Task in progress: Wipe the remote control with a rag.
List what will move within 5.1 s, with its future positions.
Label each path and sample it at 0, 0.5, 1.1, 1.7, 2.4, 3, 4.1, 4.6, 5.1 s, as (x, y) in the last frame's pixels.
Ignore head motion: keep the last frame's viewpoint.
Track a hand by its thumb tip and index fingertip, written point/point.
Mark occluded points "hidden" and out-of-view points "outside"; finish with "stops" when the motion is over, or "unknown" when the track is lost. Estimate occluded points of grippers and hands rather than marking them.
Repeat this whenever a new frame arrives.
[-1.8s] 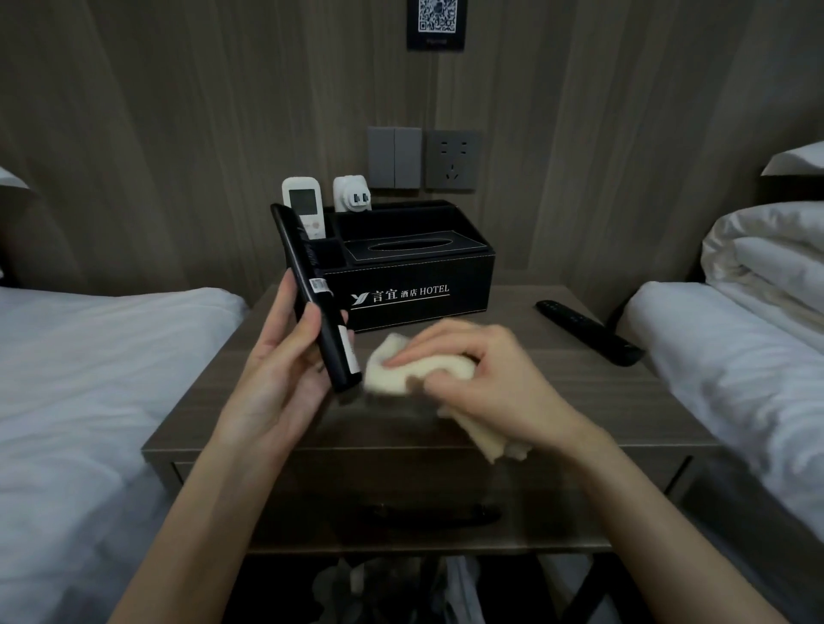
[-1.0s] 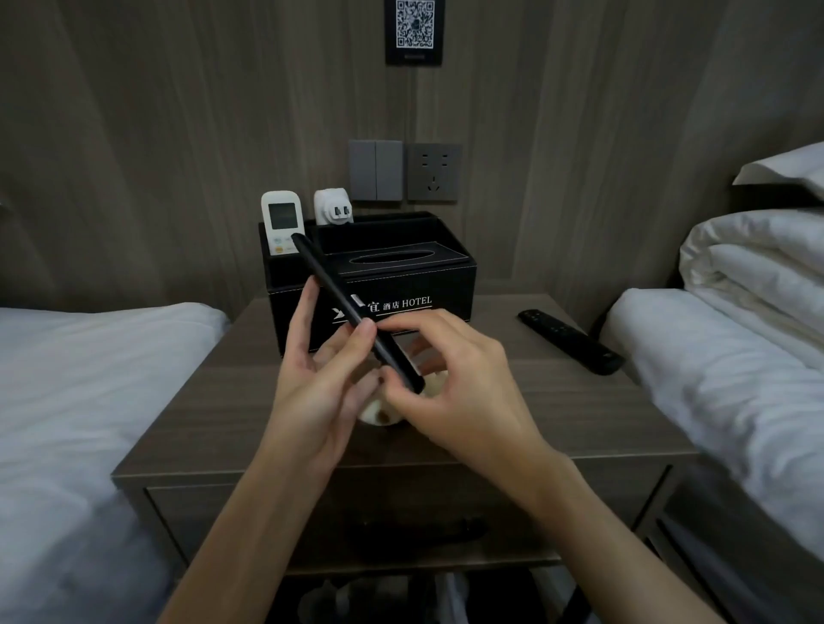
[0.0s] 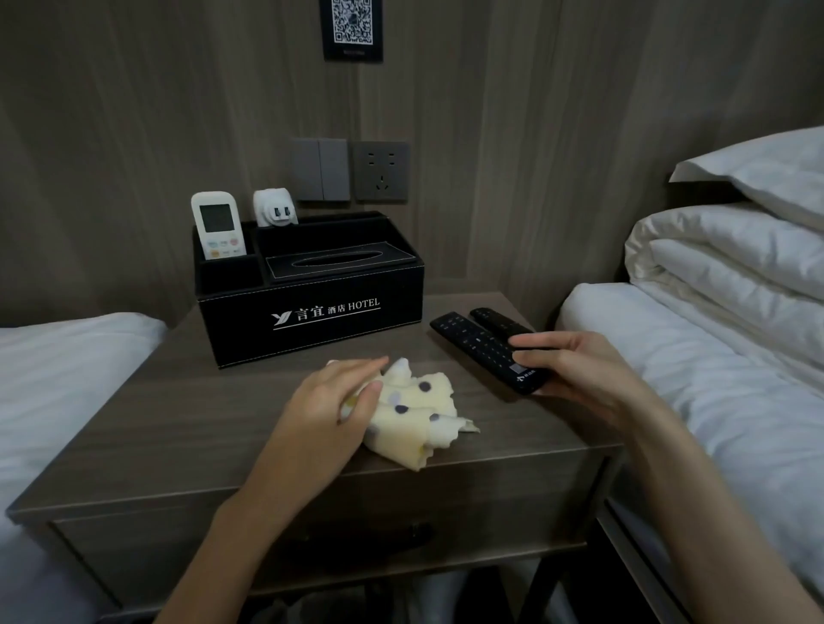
black TV remote: (489, 351) (480, 357) (479, 341) (476, 336) (502, 351) stops
white air-conditioner remote: (220, 234) (220, 234) (220, 234) (220, 234) (220, 234) (220, 234) (190, 236) (299, 291) (318, 385)
black hotel tissue box organizer: (309, 286) (309, 286) (309, 286) (309, 286) (309, 286) (277, 298) (269, 314) stops
left hand: (378, 380)/(392, 351) (376, 384)/(392, 359) (374, 386)/(392, 361) (350, 377)/(365, 350) (169, 347)/(151, 295) (136, 326)/(113, 278) (145, 333)/(107, 281) (185, 307)/(225, 249) (269, 396)/(295, 332)
right hand: (511, 360)/(504, 342) (506, 358)/(495, 346) (490, 365)/(482, 334) (470, 347)/(468, 316) (227, 315)/(278, 258) (208, 340)/(251, 277) (133, 190)/(120, 148) (254, 184)/(239, 125) (382, 301)/(358, 291)

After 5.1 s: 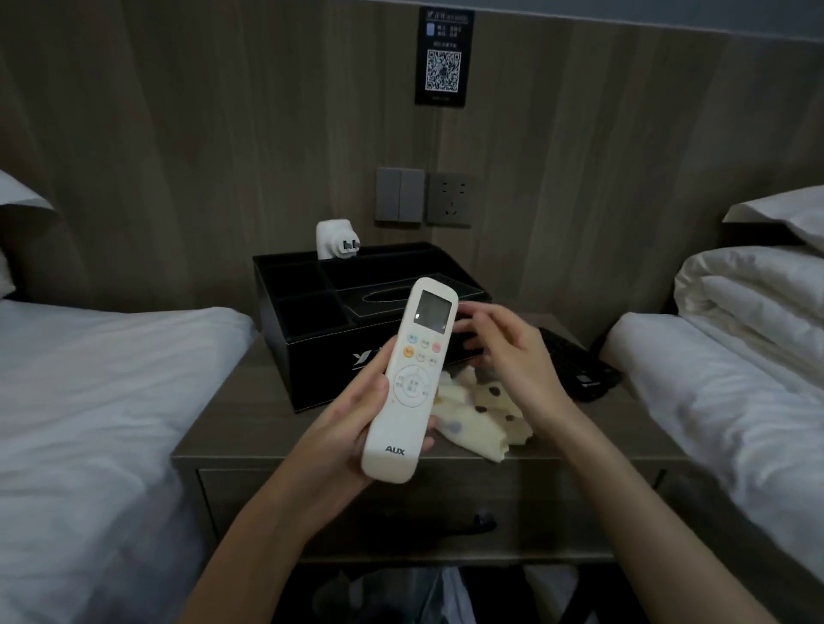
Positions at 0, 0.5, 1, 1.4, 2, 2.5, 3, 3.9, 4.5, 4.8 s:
yellow polka-dot rag: (476, 414) (443, 396) (475, 339) (421, 347) (412, 431) (481, 332) (428, 343) (526, 419) stops
white air-conditioner remote: (411, 380) (392, 371) (433, 409) (412, 379) (347, 304) (445, 370) (408, 360) (395, 319) (461, 347) (462, 360)
left hand: (398, 379)/(413, 331) (385, 376)/(396, 328) (434, 406)/(446, 359) (406, 368)/(418, 330) (348, 319)/(343, 279) (454, 382)/(456, 325) (411, 357)/(412, 304) (413, 348)/(396, 291) (441, 365)/(442, 336) (449, 381)/(472, 361)
right hand: (475, 313)/(453, 302) (435, 396)/(424, 382) (466, 342)/(459, 299) (434, 376)/(414, 325) (427, 439)/(395, 428) (491, 319)/(487, 267) (438, 374)/(415, 318) (488, 343)/(460, 321) (488, 341)/(482, 318) (500, 338)/(474, 309)

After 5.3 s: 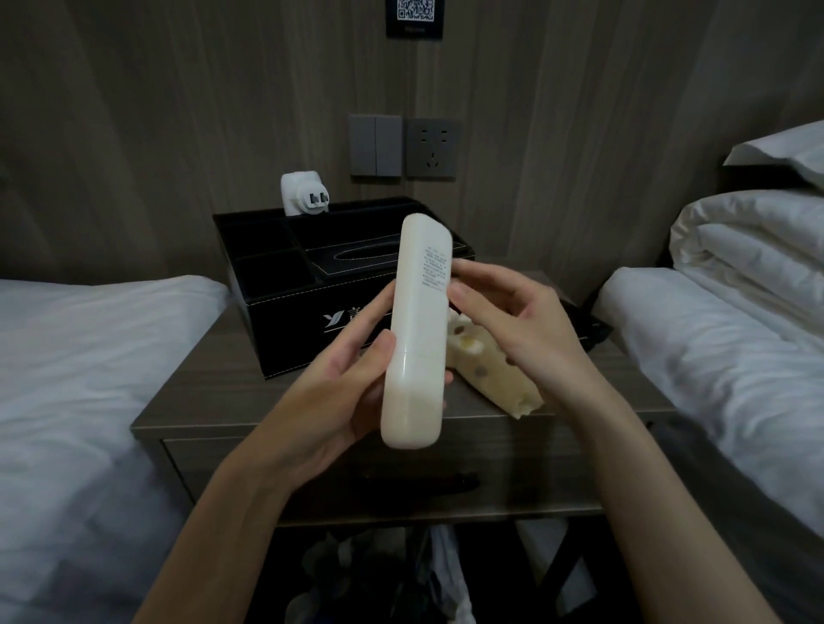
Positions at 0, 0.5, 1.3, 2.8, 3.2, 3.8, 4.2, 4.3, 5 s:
yellow polka-dot rag: (489, 365) (468, 325) (440, 295) (461, 279) (413, 350) (461, 297) (463, 358) stops
white air-conditioner remote: (418, 331) (393, 328) (400, 324) (433, 336) (349, 279) (311, 271) (342, 282) (345, 288) (552, 253)
left hand: (400, 336)/(409, 275) (380, 342)/(385, 276) (389, 331)/(391, 275) (427, 344)/(427, 284) (350, 302)/(329, 245) (306, 280)/(281, 235) (350, 296)/(310, 241) (358, 298)/(305, 241) (393, 330)/(390, 277)
right hand: (453, 291)/(445, 259) (468, 322)/(459, 304) (437, 300)/(423, 247) (467, 304)/(438, 238) (406, 357)/(361, 301) (470, 323)/(431, 287) (394, 356)/(380, 279) (383, 371)/(371, 296) (590, 289)/(600, 265)

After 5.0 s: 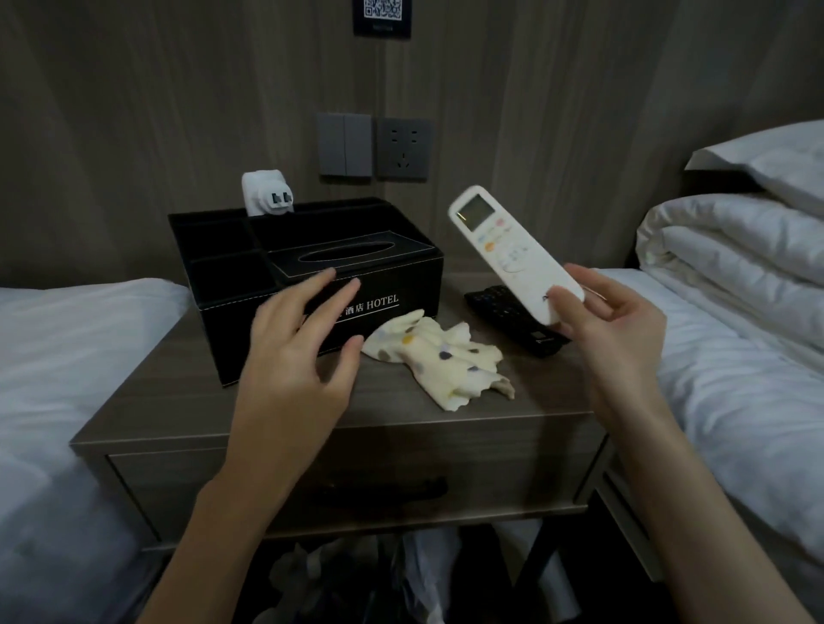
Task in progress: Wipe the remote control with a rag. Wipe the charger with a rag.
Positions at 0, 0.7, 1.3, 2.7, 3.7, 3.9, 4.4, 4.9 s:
white air-conditioner remote: (516, 255) (483, 317) (469, 314) (477, 328) stops
white plug-in charger with clear bottle: (266, 193) (266, 193) (266, 193) (266, 193) (261, 184) (266, 172) (248, 159) (328, 317)
left hand: (354, 335)/(351, 280) (325, 346)/(308, 279) (323, 351)/(312, 283) (254, 335)/(242, 276) (223, 314)/(213, 260) (223, 313)/(212, 257) (225, 262)/(187, 206) (325, 409)/(285, 249)
right hand: (553, 291)/(562, 267) (508, 333)/(509, 311) (495, 337)/(497, 342) (266, 220)/(276, 161) (255, 187)/(262, 157) (263, 169)/(268, 137) (248, 154)/(243, 107) (336, 314)/(327, 266)

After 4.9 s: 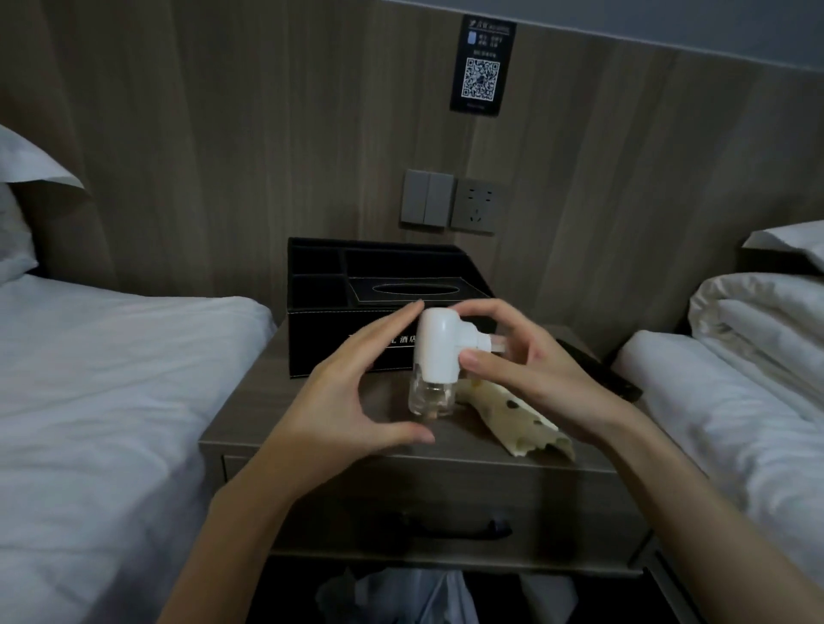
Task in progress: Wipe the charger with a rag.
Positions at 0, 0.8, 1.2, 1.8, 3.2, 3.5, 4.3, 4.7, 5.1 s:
yellow polka-dot rag: (515, 418) (515, 418) (474, 368) (455, 370) (438, 363) (429, 381) (489, 414) (503, 441) (512, 435)
white plug-in charger with clear bottle: (440, 358) (408, 374) (397, 376) (414, 378) (410, 378) (390, 359) (434, 370) (446, 375) (442, 386)
left hand: (440, 440)/(424, 299) (436, 424)/(394, 334) (424, 422)/(387, 332) (441, 424)/(404, 338) (434, 405)/(403, 327) (413, 398)/(379, 314) (453, 399)/(418, 304) (480, 419)/(427, 304) (474, 431)/(434, 335)
right hand: (457, 358)/(446, 314) (463, 378)/(466, 346) (470, 364)/(461, 349) (447, 369)/(429, 321) (451, 379)/(419, 320) (438, 399)/(411, 349) (438, 381)/(448, 350) (457, 390)/(458, 352) (466, 392)/(458, 348)

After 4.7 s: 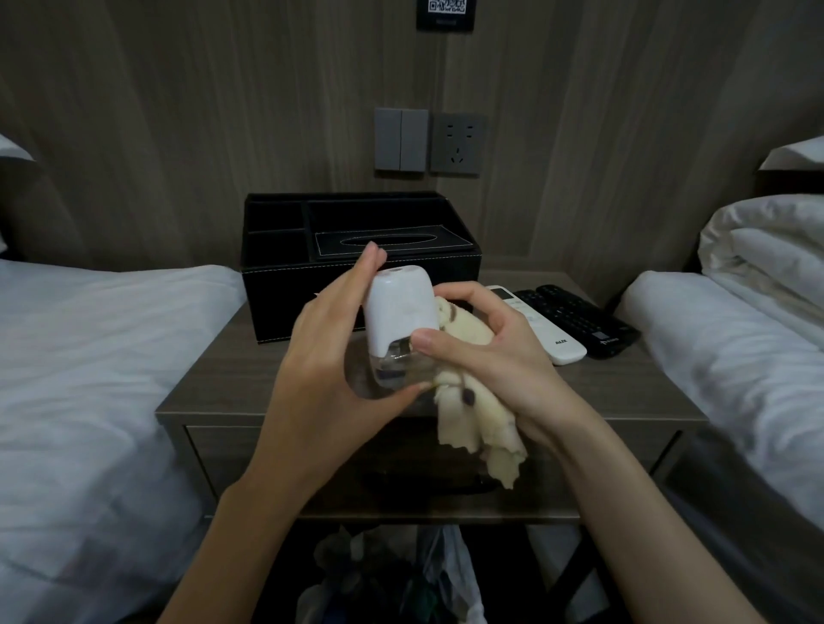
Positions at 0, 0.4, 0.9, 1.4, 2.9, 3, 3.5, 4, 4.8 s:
yellow polka-dot rag: (471, 392) (481, 385) (456, 332) (425, 354) (424, 368) (445, 352) (459, 386) (463, 390) (444, 394)
white plug-in charger with clear bottle: (402, 324) (400, 337) (399, 338) (352, 313) (351, 305) (355, 303) (402, 322) (396, 328) (344, 300)
left hand: (441, 369)/(369, 244) (435, 383)/(387, 281) (426, 378)/(382, 283) (394, 364)/(324, 258) (378, 342)/(314, 254) (383, 342)/(318, 249) (432, 352)/(373, 263) (424, 377)/(386, 277) (377, 351)/(329, 254)
right hand: (412, 340)/(417, 299) (424, 341)/(417, 294) (436, 314)/(414, 272) (418, 357)/(379, 313) (435, 351)/(399, 345) (458, 327)/(419, 323) (403, 334)/(412, 278) (410, 339)/(405, 287) (413, 358)/(382, 316)

